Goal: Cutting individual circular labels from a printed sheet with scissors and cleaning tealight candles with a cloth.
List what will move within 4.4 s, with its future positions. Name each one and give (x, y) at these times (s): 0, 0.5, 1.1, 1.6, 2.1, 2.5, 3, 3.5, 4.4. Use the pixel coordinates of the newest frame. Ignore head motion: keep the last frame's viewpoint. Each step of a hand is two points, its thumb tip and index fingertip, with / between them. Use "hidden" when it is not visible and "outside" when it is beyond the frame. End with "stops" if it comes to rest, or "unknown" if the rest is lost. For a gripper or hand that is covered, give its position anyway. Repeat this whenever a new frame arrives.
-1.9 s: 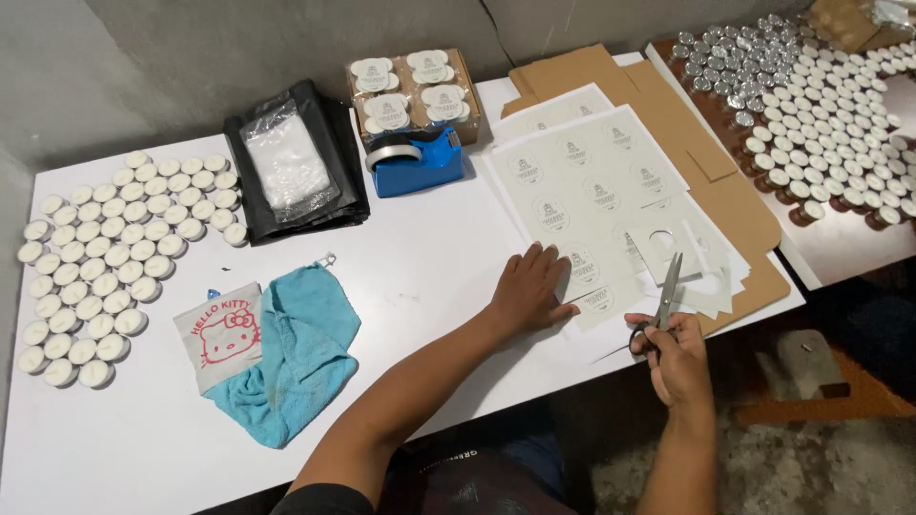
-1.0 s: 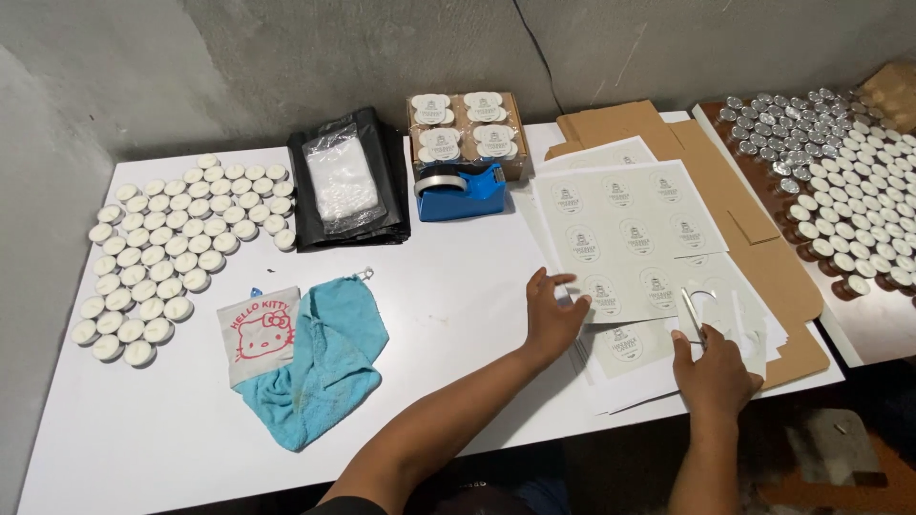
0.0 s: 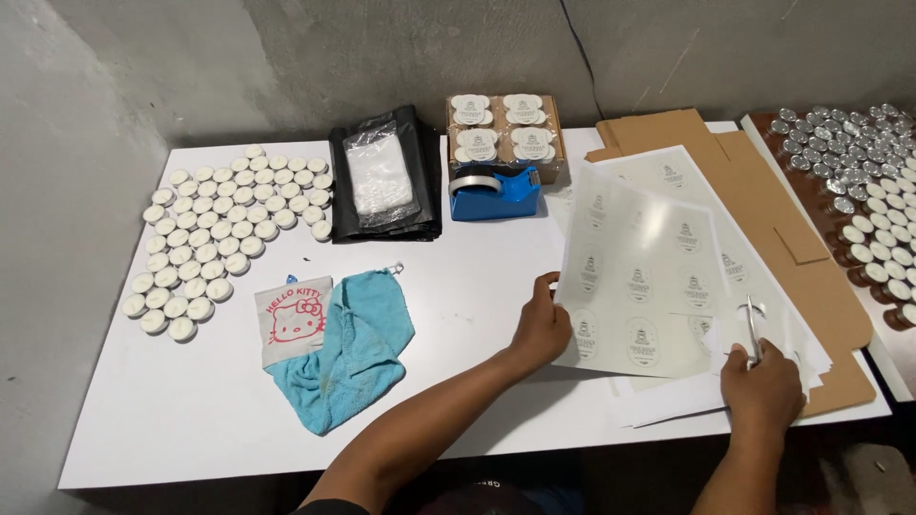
black-handled scissors: (753, 336) (760, 332) (713, 315) (625, 328) (608, 353) (592, 362) (544, 387) (518, 442) (493, 444)
printed label sheet with a missing corner: (638, 278) (585, 274) (476, 312) (465, 328) (467, 327) (462, 322) (467, 317) (470, 318) (475, 319)
left hand: (554, 307)/(559, 279) (484, 319)/(486, 292) (382, 374)/(375, 343) (375, 379)/(370, 349) (402, 427)/(396, 387) (384, 420)/(378, 394) (431, 421)/(425, 396) (442, 403)/(458, 408) (461, 409)/(466, 420)
right hand: (740, 350)/(760, 347) (751, 344)/(762, 344) (698, 335)/(687, 330) (620, 378)/(602, 323) (583, 391)/(584, 342) (564, 404)/(569, 350) (529, 422)/(527, 396) (524, 484)/(507, 465) (495, 471)/(479, 470)

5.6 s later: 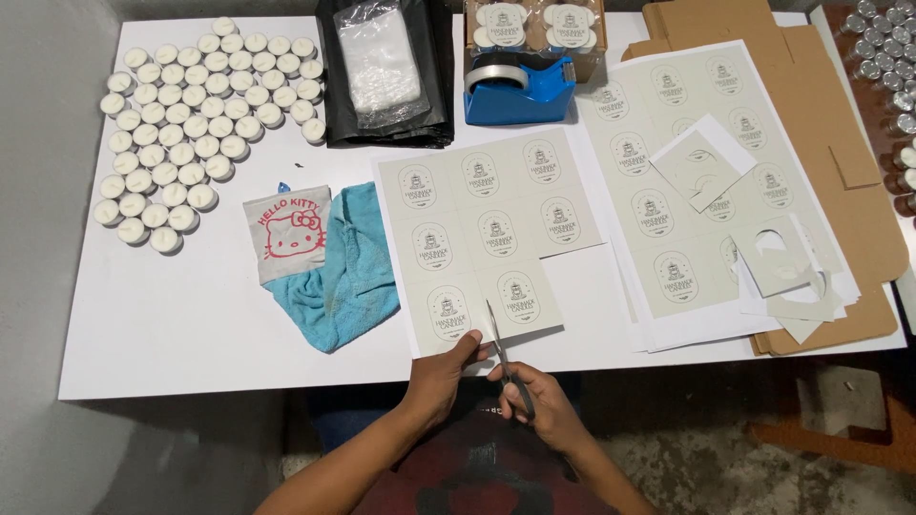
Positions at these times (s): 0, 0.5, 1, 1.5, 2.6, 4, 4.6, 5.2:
black-handled scissors: (504, 358) (503, 358) (503, 361) (502, 359) (512, 363) (510, 343) stops
left hand: (476, 331)/(478, 333) (478, 332)/(483, 342) (477, 332)/(485, 341) (478, 332)/(484, 340) (449, 306)/(427, 263) (448, 300)/(420, 249) stops
right hand: (505, 385)/(489, 382) (503, 386)/(488, 382) (501, 390)/(488, 381) (499, 392)/(488, 382) (509, 394)/(495, 378) (506, 377)/(494, 358) stops

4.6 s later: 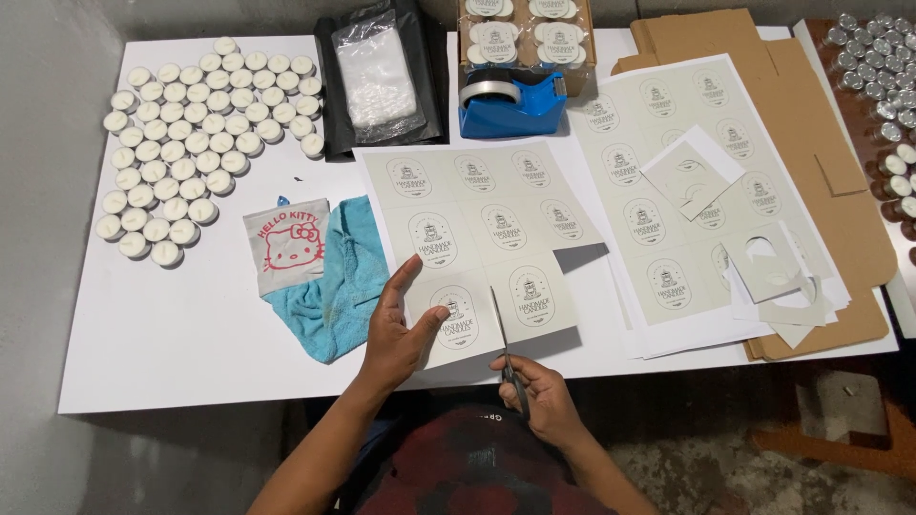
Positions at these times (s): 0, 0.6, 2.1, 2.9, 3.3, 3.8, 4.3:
right hand: (501, 387)/(491, 369) (504, 379)/(493, 368) (503, 378)/(520, 327) (504, 375)/(513, 348) (503, 375)/(520, 362) (500, 374)/(508, 353) (497, 372)/(503, 350)

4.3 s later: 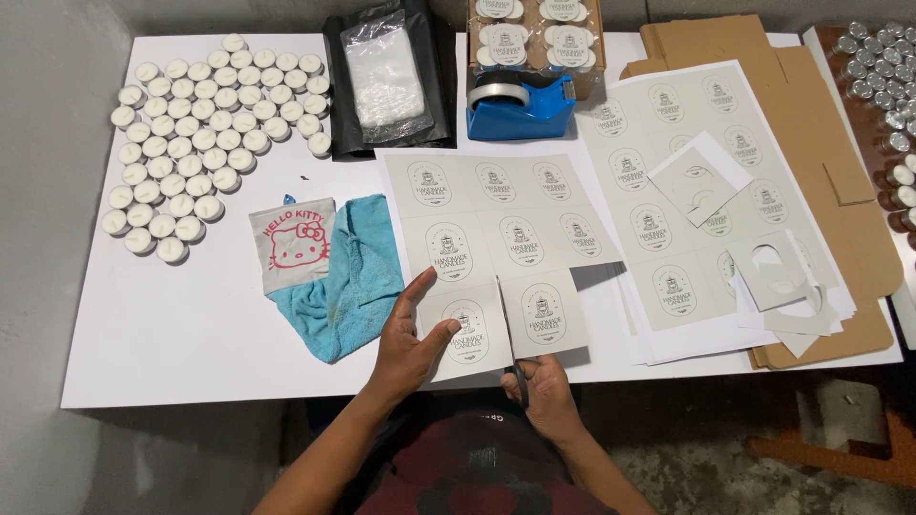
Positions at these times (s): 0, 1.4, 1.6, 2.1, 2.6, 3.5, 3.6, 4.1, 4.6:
black-handled scissors: (512, 351) (521, 407) (558, 413) (618, 249) (566, 182) (657, 167) (656, 173) (697, 188) (574, 302)
printed label sheet with a missing corner: (507, 245) (494, 252) (489, 262) (476, 263) (488, 237) (530, 226) (531, 230) stops
left hand: (455, 323)/(433, 272) (424, 314)/(371, 229) (403, 320)/(381, 239) (390, 293)/(412, 242) (389, 237)/(417, 193) (443, 237)/(442, 213) (444, 244)/(444, 227) (449, 235)/(449, 222) (449, 234)/(451, 219)
right hand: (501, 374)/(507, 352) (537, 446)/(518, 422) (573, 453)/(549, 423) (587, 274)/(615, 243) (548, 213)/(559, 163) (606, 206)/(638, 172) (619, 208)/(645, 178) (663, 207)/(683, 195) (569, 318)/(558, 318)

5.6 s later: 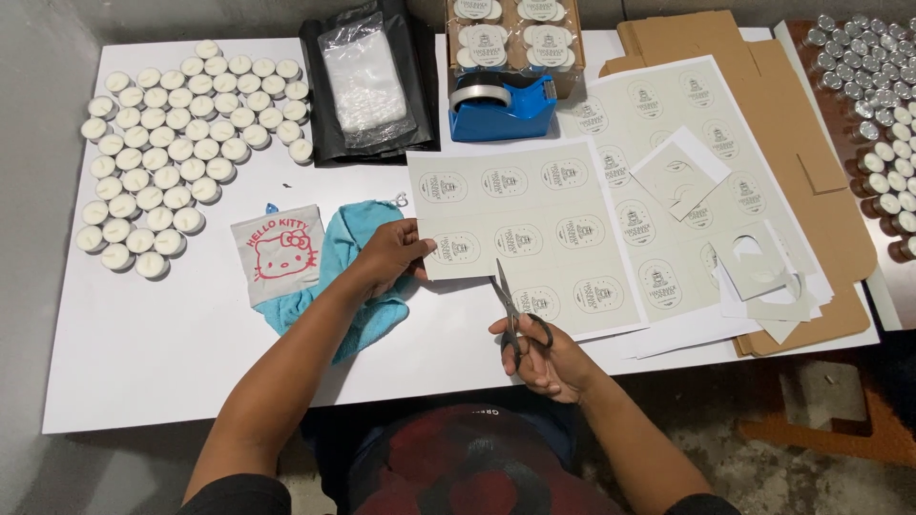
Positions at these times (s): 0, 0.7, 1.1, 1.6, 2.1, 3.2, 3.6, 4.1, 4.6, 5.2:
black-handled scissors: (511, 310) (507, 301) (506, 297) (505, 297) (505, 297) (505, 299) (504, 299) (503, 300) (505, 299) (505, 292)
left hand: (438, 243)/(439, 235) (441, 252)/(445, 237) (440, 252)/(443, 237) (440, 252)/(443, 236) (438, 253)/(443, 235) (437, 252)/(441, 234) (431, 250)/(413, 219) (442, 270)/(436, 231) (443, 271)/(437, 232) (441, 282)/(435, 244)
right hand: (523, 314)/(493, 330) (506, 313)/(494, 319) (505, 310)/(493, 317) (501, 311)/(493, 319) (500, 312)/(492, 319) (496, 315)/(493, 319) (496, 316)/(494, 319) (496, 318)/(492, 321) (497, 318)/(493, 321) (499, 307)/(492, 315)

